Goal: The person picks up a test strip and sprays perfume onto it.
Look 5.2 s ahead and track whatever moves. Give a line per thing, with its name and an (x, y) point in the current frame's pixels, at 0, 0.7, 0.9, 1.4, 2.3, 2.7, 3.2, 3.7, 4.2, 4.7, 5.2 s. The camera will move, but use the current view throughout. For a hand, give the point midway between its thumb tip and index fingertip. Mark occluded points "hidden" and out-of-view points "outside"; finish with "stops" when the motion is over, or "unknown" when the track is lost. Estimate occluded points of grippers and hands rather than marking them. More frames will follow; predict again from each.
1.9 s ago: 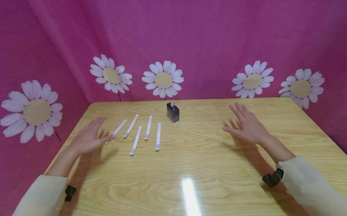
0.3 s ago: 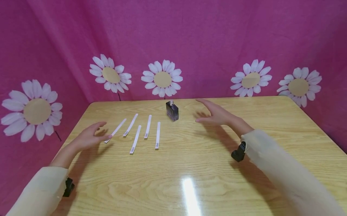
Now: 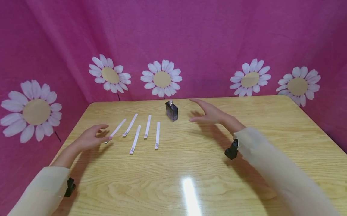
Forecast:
dark glass perfume bottle: (172, 112) (172, 112) (172, 112) (172, 112) (172, 111) (177, 112) (188, 115) (198, 117) (197, 119) (195, 120) (194, 120)
white paper test strip: (116, 130) (116, 130) (116, 130) (116, 130) (116, 129) (116, 128) (129, 121) (141, 122) (152, 124) (160, 124) (165, 125)
left hand: (116, 130) (117, 132) (117, 132) (117, 134) (115, 135) (116, 135) (129, 129) (140, 129) (151, 131) (159, 132) (164, 132)
right hand: (192, 109) (184, 107) (183, 106) (177, 105) (173, 108) (177, 110) (186, 112) (195, 111) (192, 114) (189, 115) (188, 116)

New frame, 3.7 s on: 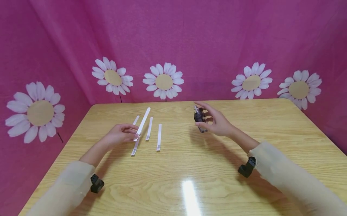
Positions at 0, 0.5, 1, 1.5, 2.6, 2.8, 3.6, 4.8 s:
dark glass perfume bottle: (200, 119) (199, 121) (197, 122) (196, 122) (200, 123) (206, 123) (222, 129) (230, 130)
white paper test strip: (143, 124) (154, 126) (162, 126) (168, 127) (168, 130) (167, 129) (146, 130) (117, 136)
left hand: (142, 131) (153, 133) (160, 133) (165, 134) (166, 136) (165, 137) (147, 137) (120, 140)
right hand: (197, 113) (194, 116) (191, 117) (190, 118) (194, 119) (199, 119) (216, 124) (225, 124)

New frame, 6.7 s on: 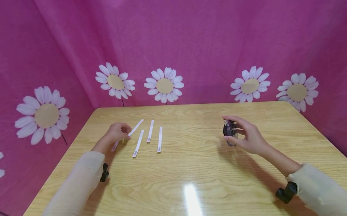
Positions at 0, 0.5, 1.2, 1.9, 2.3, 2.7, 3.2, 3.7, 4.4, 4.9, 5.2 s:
dark glass perfume bottle: (230, 131) (232, 133) (230, 134) (229, 127) (227, 126) (223, 125) (219, 123) (211, 123) (206, 123) stops
white paper test strip: (135, 129) (136, 128) (137, 130) (142, 125) (149, 124) (155, 125) (162, 126) (166, 129) stops
left hand: (135, 133) (135, 133) (135, 132) (141, 130) (148, 130) (154, 131) (160, 133) (164, 134) stops
right hand: (224, 127) (227, 128) (225, 129) (224, 122) (222, 121) (218, 120) (213, 119) (205, 119) (199, 120) stops

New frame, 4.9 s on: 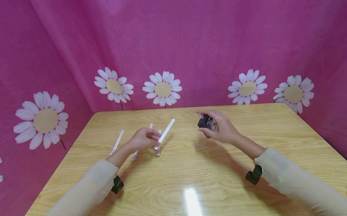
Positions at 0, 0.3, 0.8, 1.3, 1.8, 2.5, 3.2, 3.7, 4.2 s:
dark glass perfume bottle: (207, 124) (206, 126) (214, 124) (222, 126) (224, 126) (225, 127) (228, 128) stops
white paper test strip: (165, 133) (165, 133) (156, 133) (138, 134) (133, 132) stops
white paper test strip: (135, 155) (135, 155) (135, 155) (135, 155) (135, 155) (135, 155) (135, 155) (135, 155) (138, 147)
left hand: (163, 140) (163, 139) (156, 139) (139, 140) (136, 137) (133, 137) (133, 147) (139, 151) (138, 152)
right hand: (199, 121) (198, 124) (207, 120) (215, 122) (217, 123) (218, 123) (221, 124) stops

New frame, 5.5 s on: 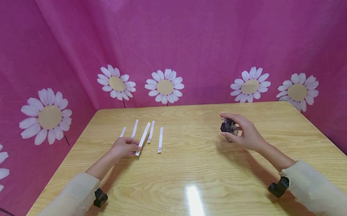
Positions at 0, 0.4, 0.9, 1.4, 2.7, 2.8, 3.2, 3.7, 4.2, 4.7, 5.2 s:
dark glass perfume bottle: (229, 128) (224, 127) (218, 126) (214, 123) (202, 122) (201, 122) (198, 121) (198, 121) (199, 120) (204, 121) (210, 122)
white paper test strip: (143, 139) (149, 136) (155, 133) (160, 131) (162, 131) (162, 131) (163, 131) (161, 129) (164, 129) (153, 131) (142, 137)
left hand: (145, 145) (150, 143) (156, 140) (160, 139) (162, 138) (162, 138) (162, 138) (162, 137) (163, 137) (154, 139) (144, 145)
right hand: (222, 124) (217, 124) (212, 122) (207, 120) (194, 120) (193, 120) (191, 119) (191, 118) (191, 118) (197, 118) (203, 119)

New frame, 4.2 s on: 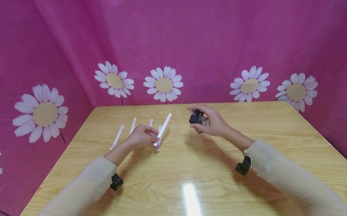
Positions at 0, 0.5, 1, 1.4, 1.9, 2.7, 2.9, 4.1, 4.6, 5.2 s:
dark glass perfume bottle: (198, 119) (203, 120) (210, 121) (213, 121) (214, 123) (217, 125) (217, 125) (217, 128) stops
white paper test strip: (163, 128) (152, 130) (140, 136) (138, 141) (138, 148) stops
white paper test strip: (151, 122) (151, 122) (151, 122) (151, 122) (151, 122) (151, 122) (151, 130) (153, 130) (154, 126) (151, 120)
left hand: (162, 135) (152, 138) (142, 143) (141, 146) (139, 147) (152, 133) (154, 134) (150, 131) (151, 128) (151, 125)
right hand: (191, 117) (197, 117) (203, 118) (206, 118) (207, 119) (209, 122) (209, 122) (210, 124) stops

